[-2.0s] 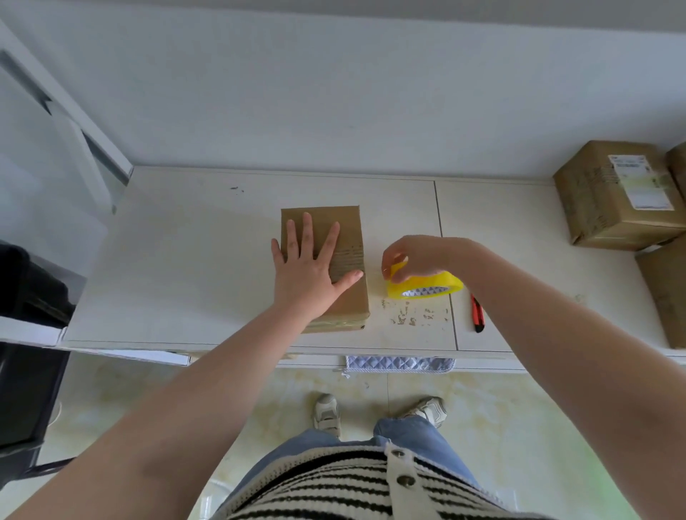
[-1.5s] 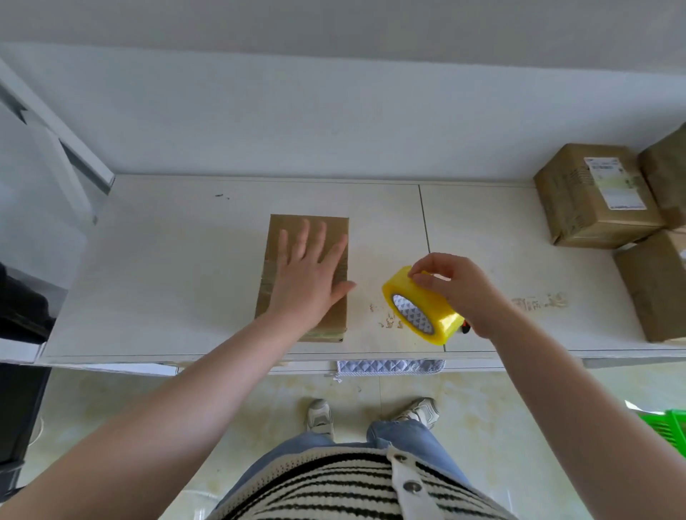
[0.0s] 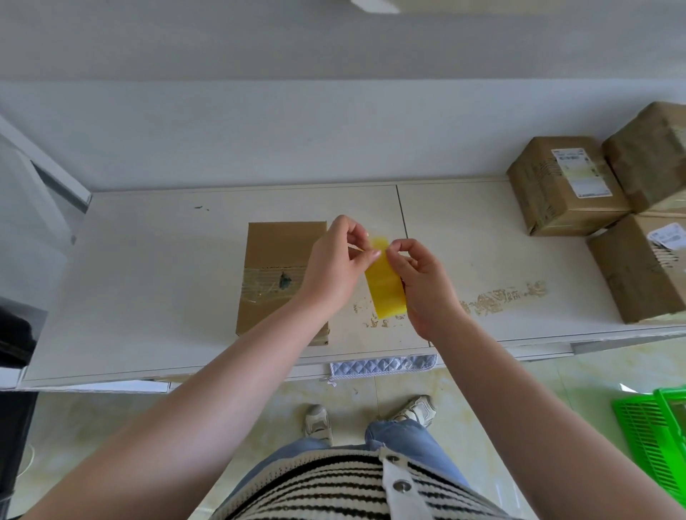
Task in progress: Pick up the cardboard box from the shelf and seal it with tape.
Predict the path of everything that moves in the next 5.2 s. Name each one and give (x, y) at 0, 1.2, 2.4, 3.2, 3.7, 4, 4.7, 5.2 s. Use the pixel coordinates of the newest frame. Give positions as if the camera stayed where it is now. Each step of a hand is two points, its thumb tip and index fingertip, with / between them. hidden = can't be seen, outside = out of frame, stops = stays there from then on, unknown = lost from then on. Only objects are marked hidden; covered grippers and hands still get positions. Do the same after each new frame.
brown cardboard box with white labels: (282, 279) (282, 279) (290, 279) (291, 279) (290, 275) (294, 277) (298, 261) (406, 276)
yellow tape roll: (385, 279) (383, 261) (357, 277) (357, 277) (357, 277) (357, 277) (357, 277) hidden
left hand: (377, 249)/(363, 240) (351, 231)/(349, 236) (287, 276)/(262, 287) (314, 257)/(287, 222) (303, 256)/(257, 234) (306, 240)/(307, 256) (288, 258)/(304, 269) (346, 268)/(352, 262)
right hand: (386, 250)/(386, 256) (412, 260)/(396, 260) (318, 289)/(329, 267) (323, 275)/(323, 281) (323, 266)/(321, 268) (302, 271)/(288, 270) (338, 243)/(345, 230) (438, 289)/(421, 285)

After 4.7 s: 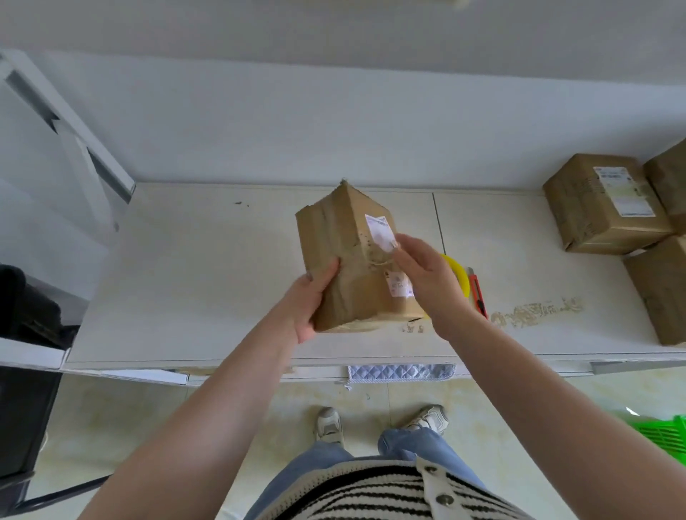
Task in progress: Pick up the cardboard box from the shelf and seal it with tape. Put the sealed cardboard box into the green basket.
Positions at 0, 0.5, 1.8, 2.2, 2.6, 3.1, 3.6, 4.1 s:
brown cardboard box with white labels: (357, 261) (476, 285) outside outside outside outside outside outside
left hand: (342, 257)/(350, 270) (402, 271)/(402, 265) outside outside outside outside outside outside
right hand: (393, 246)/(397, 233) (501, 298)/(475, 293) outside outside outside outside outside outside

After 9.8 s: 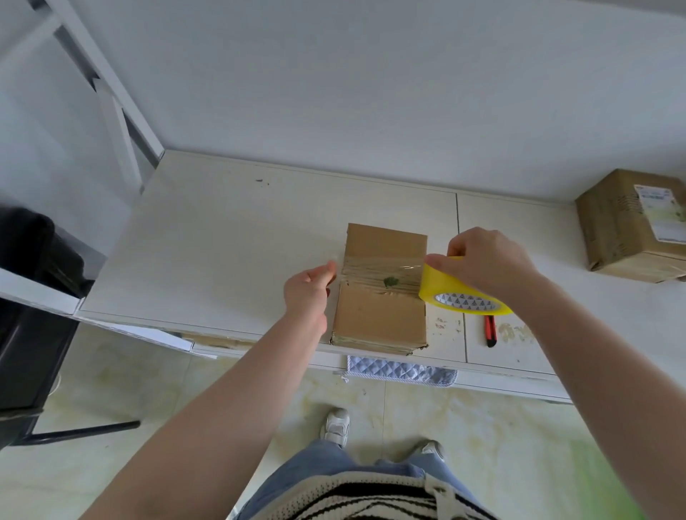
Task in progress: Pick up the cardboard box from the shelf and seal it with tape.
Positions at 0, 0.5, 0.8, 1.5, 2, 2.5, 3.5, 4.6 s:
yellow tape roll: (463, 289) (463, 290) (458, 288) (453, 300) (452, 301) (451, 302) (455, 298) (436, 293)
brown cardboard box with torn labels: (382, 287) (382, 287) (382, 284) (383, 284) (383, 288) (384, 287) (378, 284) (350, 281)
left hand: (335, 262)/(333, 269) (333, 272)/(333, 276) (350, 263)/(332, 287) (347, 265)/(334, 289) (377, 250)/(373, 229) (389, 266)/(378, 221) (400, 272)/(379, 224) (382, 265)/(322, 222)
right hand: (426, 251)/(454, 269) (426, 252)/(453, 272) (415, 260)/(452, 271) (407, 279)/(446, 289) (406, 281)/(446, 290) (405, 280)/(444, 291) (413, 268)/(447, 286) (399, 249)/(429, 266)

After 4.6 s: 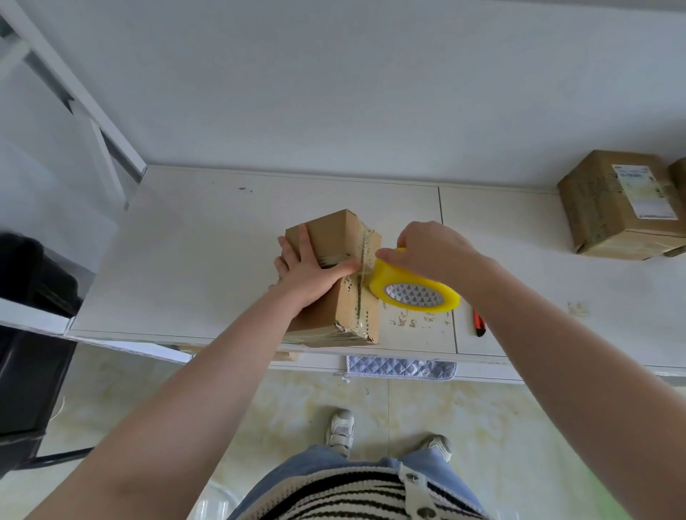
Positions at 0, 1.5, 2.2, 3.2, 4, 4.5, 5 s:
yellow tape roll: (414, 286) (432, 297) (444, 289) (404, 257) (434, 285) (431, 289) (428, 292)
brown cardboard box with torn labels: (331, 281) (356, 285) (369, 285) (359, 273) (350, 274) stops
left hand: (361, 262)/(302, 225) (371, 272)/(351, 257) (401, 260)/(368, 228) (342, 240)/(317, 232) (324, 248)/(328, 240) (319, 239)/(331, 251) (403, 255)/(337, 217)
right hand: (377, 246)/(408, 260) (381, 270)/(422, 278) (400, 261)/(442, 274) (359, 224)/(396, 227) (390, 266)/(417, 263) (389, 268)/(414, 267) (408, 267)/(418, 280)

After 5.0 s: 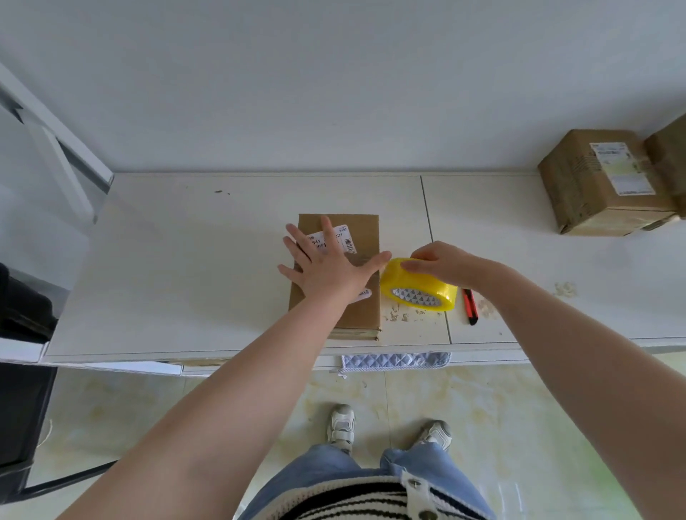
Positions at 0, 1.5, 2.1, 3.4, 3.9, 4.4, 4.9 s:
yellow tape roll: (418, 286) (415, 260) (438, 262) (429, 284) (410, 268) (354, 271) (423, 279)
brown cardboard box with torn labels: (337, 276) (360, 280) (352, 278) (349, 279) (329, 276) (332, 290) (332, 289)
left hand: (390, 251)/(319, 216) (361, 241)/(339, 243) (341, 251)/(339, 252) (378, 261)/(336, 213) (333, 250)/(296, 217) (293, 264)/(307, 273) (289, 264)/(297, 285)
right hand: (396, 262)/(407, 275) (341, 250)/(402, 236) (363, 244)/(416, 235) (394, 245)/(418, 265) (368, 239)/(412, 253) (325, 254)/(358, 263) (375, 261)/(421, 265)

